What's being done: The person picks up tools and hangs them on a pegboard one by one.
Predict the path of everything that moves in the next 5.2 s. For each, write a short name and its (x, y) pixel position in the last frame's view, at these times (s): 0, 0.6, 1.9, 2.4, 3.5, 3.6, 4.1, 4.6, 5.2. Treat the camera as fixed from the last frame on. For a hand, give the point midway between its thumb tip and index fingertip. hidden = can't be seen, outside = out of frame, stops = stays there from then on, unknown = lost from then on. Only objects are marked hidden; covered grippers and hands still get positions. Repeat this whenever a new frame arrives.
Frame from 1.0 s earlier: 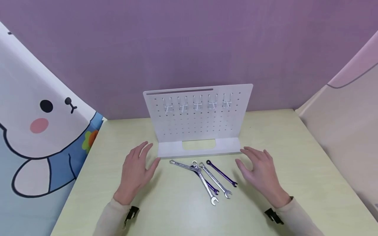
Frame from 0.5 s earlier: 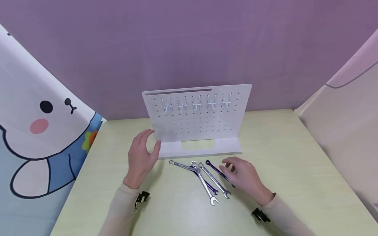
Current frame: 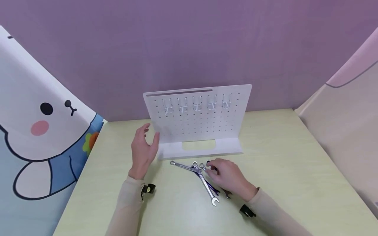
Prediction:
small silver wrench: (186, 167) (186, 167) (185, 165) (185, 162) (185, 147) (185, 147) (182, 140) (179, 137) (174, 133)
right hand: (205, 170) (191, 169) (187, 168) (188, 165) (185, 152) (184, 152) (181, 145) (177, 141) (173, 136)

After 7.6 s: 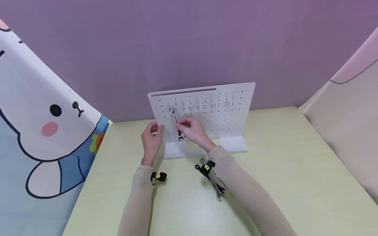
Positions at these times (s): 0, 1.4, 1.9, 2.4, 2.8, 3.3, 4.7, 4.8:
right hand: (175, 125) (173, 123) (173, 123) (174, 125) (177, 127) (185, 135) (201, 163) (203, 169)

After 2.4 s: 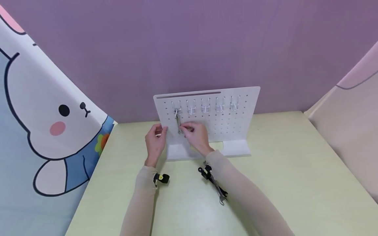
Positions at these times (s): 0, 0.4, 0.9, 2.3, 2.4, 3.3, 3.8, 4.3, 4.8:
large silver wrench: (214, 184) (214, 184) (214, 184) (214, 184) (214, 184) (214, 182) (214, 181) (213, 177) (210, 171)
right hand: (178, 127) (182, 129) (189, 137) (204, 166) (207, 171) (209, 182) (209, 180) (208, 176) (205, 168)

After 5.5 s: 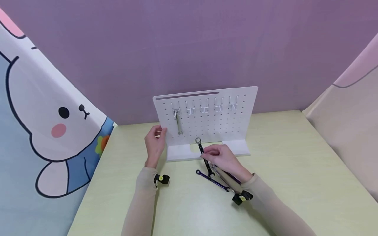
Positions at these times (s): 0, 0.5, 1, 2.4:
large silver wrench: (205, 157) (201, 150) (199, 143) (196, 132)
right hand: (201, 155) (197, 145) (194, 138) (192, 125)

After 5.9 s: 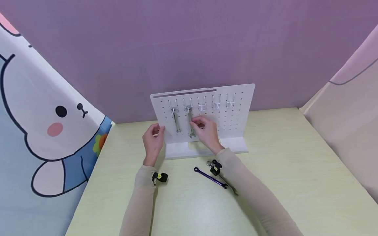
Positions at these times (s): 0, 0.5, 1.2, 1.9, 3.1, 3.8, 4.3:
right hand: (189, 122) (190, 123) (191, 124) (192, 125) (199, 137) (200, 152) (204, 164)

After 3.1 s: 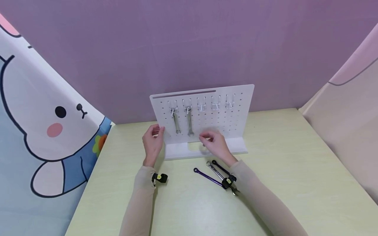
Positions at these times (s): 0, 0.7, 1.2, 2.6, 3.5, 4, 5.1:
dark purple wrench: (210, 178) (210, 178) (210, 178) (208, 178) (208, 180) (208, 177) (206, 167)
right hand: (198, 137) (200, 153) (203, 165) (205, 180) (204, 182) (204, 180) (202, 166)

